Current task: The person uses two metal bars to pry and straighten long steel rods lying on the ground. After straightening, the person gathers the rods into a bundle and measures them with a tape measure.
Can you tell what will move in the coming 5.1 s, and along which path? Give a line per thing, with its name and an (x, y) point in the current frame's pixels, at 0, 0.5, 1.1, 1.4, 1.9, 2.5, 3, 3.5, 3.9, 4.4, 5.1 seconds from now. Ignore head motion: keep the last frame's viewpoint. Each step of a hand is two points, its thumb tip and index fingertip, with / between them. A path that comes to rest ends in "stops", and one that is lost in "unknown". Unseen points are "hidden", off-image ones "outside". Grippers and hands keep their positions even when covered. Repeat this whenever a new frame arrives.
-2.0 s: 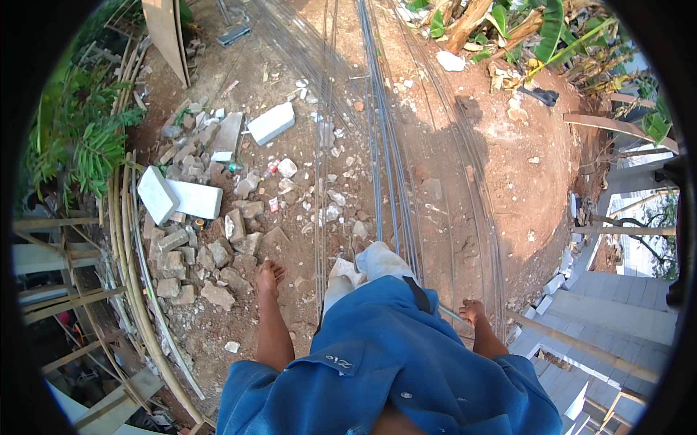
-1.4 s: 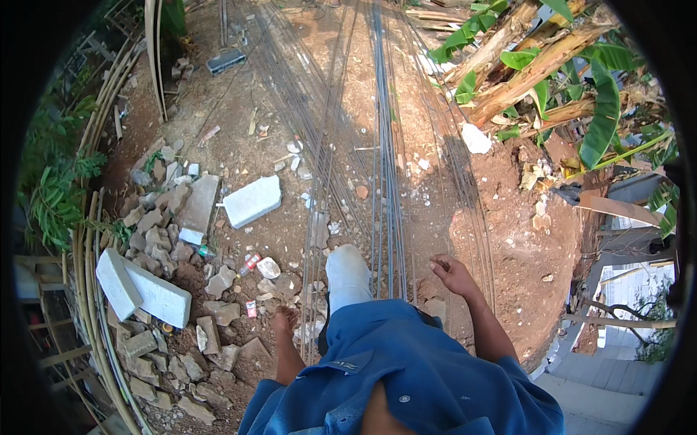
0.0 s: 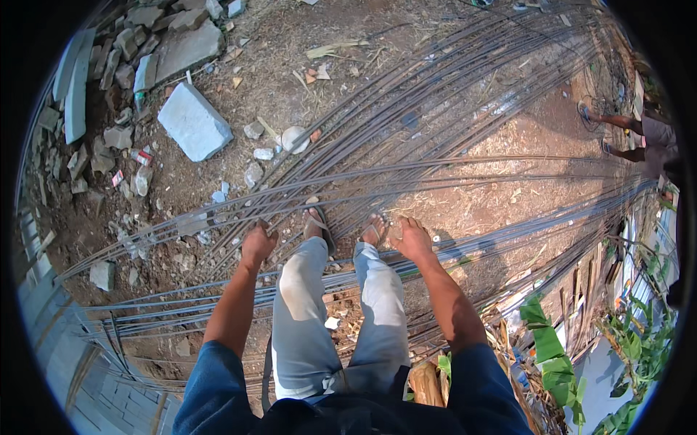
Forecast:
bundle of long steel rods: (348, 185) (347, 185) (356, 182) (361, 192) (363, 201) (357, 197) (361, 196) (372, 201) (337, 222) (371, 197) (355, 185)
short thin tie wire: hidden hidden hidden hidden hidden hidden hidden hidden (270, 46) (306, 115) (354, 196)
left hand: (277, 234)/(265, 227) (321, 199)/(318, 179) (333, 189)/(327, 185) (333, 191)/(330, 191) (336, 193)/(333, 192) (333, 192)/(330, 191) (334, 191)/(333, 191) (338, 192)/(338, 193) (342, 195)/(341, 197) (335, 188)/(335, 188) (333, 195)/(326, 188)
right hand: (390, 240)/(402, 217) (371, 188)/(369, 167) (375, 183)/(373, 173) (350, 144)/(357, 141) (359, 58)/(361, 54) (368, 64)/(376, 64) (371, 52)/(376, 51) (274, 56)/(273, 46) (271, 53)/(271, 45) (306, 117)/(301, 115) (354, 185)/(348, 178)

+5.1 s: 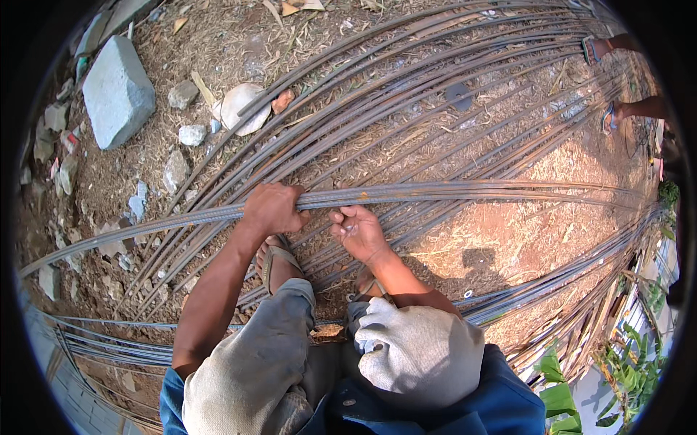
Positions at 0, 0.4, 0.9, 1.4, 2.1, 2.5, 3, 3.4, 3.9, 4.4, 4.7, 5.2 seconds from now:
bundle of long steel rods: (348, 197) (360, 194) (359, 195) (360, 195) (360, 197) (367, 193) (372, 192) (365, 193) (365, 196) (286, 203) (416, 192) (286, 194)
short thin tie wire: (346, 225) (340, 206) (348, 200) (344, 182) (345, 179) (349, 199) (344, 197) (342, 204) (347, 188) hidden hidden hidden
left hand: (306, 218)/(295, 204) (351, 185)/(337, 179) (345, 184)/(331, 186) (340, 186)/(325, 189) (342, 182)/(332, 189) (347, 177)/(331, 190) (346, 177)/(333, 186) (345, 169)/(331, 177) (344, 207)/(344, 195) (358, 192)/(369, 181) (367, 192)/(372, 179) (379, 170)/(367, 159)
right hand: (349, 203)/(338, 188) (343, 194)/(336, 184) (359, 233)/(356, 217) (349, 176)/(348, 167) (344, 185)/(345, 191) (352, 221)/(357, 205) (344, 218)/(350, 208) (345, 229)/(349, 230) (352, 181)/(356, 174) (293, 195)/(298, 189) (286, 179)/(305, 152) (384, 202)/(396, 185)

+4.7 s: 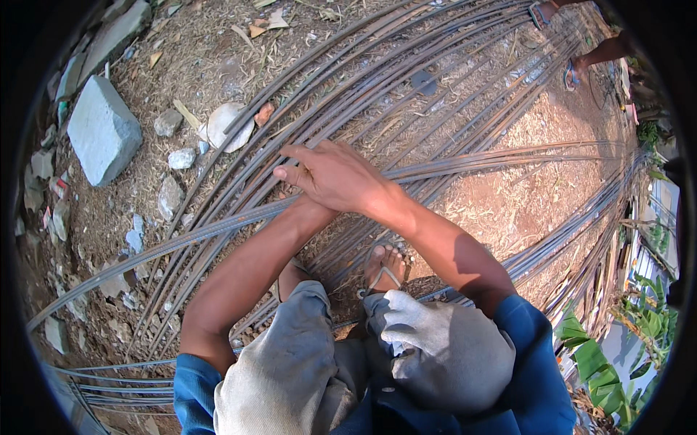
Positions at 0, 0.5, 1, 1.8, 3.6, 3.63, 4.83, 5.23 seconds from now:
bundle of long steel rods: (403, 174) (280, 203) (393, 145) stops
left hand: (357, 182)/(359, 171) (364, 163)/(351, 156) (174, 215)/(191, 227) (36, 294)/(58, 297) (655, 133)/(657, 173) (653, 119)/(655, 149) (643, 105)/(643, 106) (641, 121)/(639, 122)
right hand: (281, 175)/(294, 151) (375, 180)/(384, 165) (450, 220)/(449, 222) (549, 406)/(540, 398) unknown

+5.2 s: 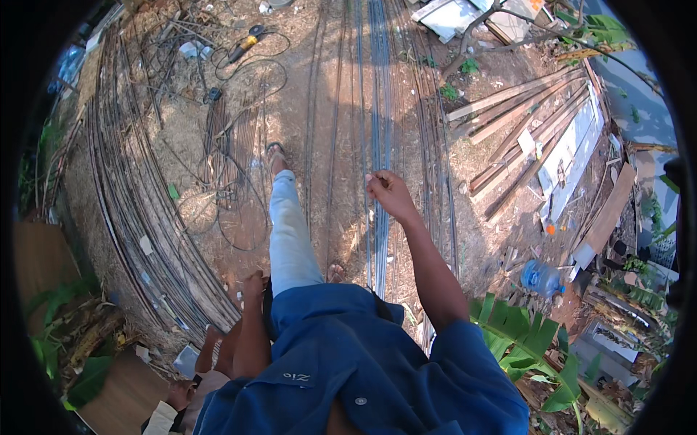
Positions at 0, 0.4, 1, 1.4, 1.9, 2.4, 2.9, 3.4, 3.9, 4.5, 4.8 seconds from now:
bundle of long steel rods: (320, 196) (320, 196) (323, 125) (318, 121) (320, 131) (319, 286) stops
yellow and black tape measure: (213, 95) (213, 95) (213, 95) (213, 95) (213, 95) (213, 95) (212, 112) (281, 46) (263, 22) (218, 78) (214, 109)
left hand: (261, 270)/(265, 273) (309, 123)/(303, 126) (316, 132)/(304, 131) (315, 124)/(315, 132) (320, 138)/(320, 145) (226, 84)/(226, 91) (219, 105)/(204, 116) (277, 46)/(282, 52) (254, 20)/(262, 22) (262, 114)/(261, 120) (463, 231)/(463, 237)
right hand: (369, 178)/(369, 184) (337, 129)/(340, 136) (333, 132)/(339, 139) (317, 127)/(315, 135) (333, 148)/(334, 153) (266, 64)/(264, 72) (265, 56)/(268, 61) (284, 38)/(282, 52) (269, 23)/(266, 31) (227, 87)/(223, 94) (228, 128)/(220, 131)

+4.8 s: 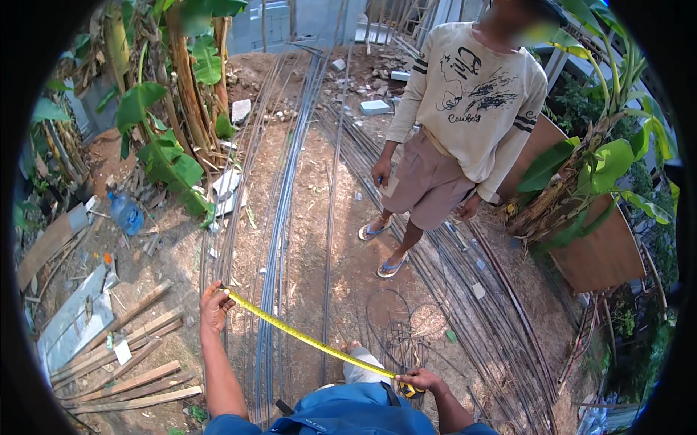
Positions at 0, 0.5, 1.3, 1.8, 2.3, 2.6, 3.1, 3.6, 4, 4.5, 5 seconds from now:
yellow and black tape measure: (407, 387) (377, 283) (342, 178) (353, 129) (353, 91) (350, 80) (352, 62) (350, 53) stops
left hand: (227, 292)/(225, 287) (328, 247)/(334, 253) (322, 138)/(323, 144) (238, 138)/(238, 142) (295, 97)/(296, 101) (299, 73)/(299, 75) (313, 72)/(312, 74) (327, 50)/(327, 53) (321, 57)/(320, 59) (325, 53)/(324, 54) (317, 56)/(317, 58)
right hand: (398, 379)/(406, 378) (369, 274)/(372, 284) (344, 169)/(341, 177) (355, 125)/(354, 129) (354, 89)/(352, 92) (352, 78)/(350, 80) (353, 61)/(351, 62) (351, 52)/(350, 53) stops

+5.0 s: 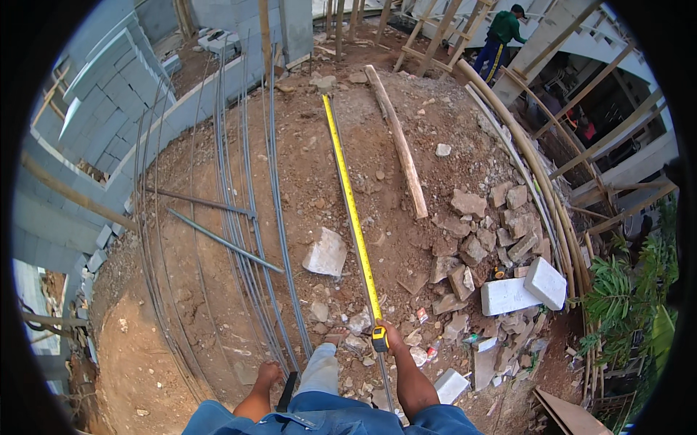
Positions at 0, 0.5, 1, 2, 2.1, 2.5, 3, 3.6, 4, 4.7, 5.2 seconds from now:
yellow and black tape measure: (379, 339) (378, 357) outside outside outside outside outside outside outside outside outside
left hand: (278, 361)/(280, 366) (285, 345)/(285, 350) (329, 327)/(325, 328) outside outside outside outside outside (392, 423)/(390, 423) (387, 412)/(385, 411) (385, 406)/(384, 403)
right hand: (377, 320)/(374, 329) (377, 342)/(373, 352) outside outside outside outside outside outside outside outside outside

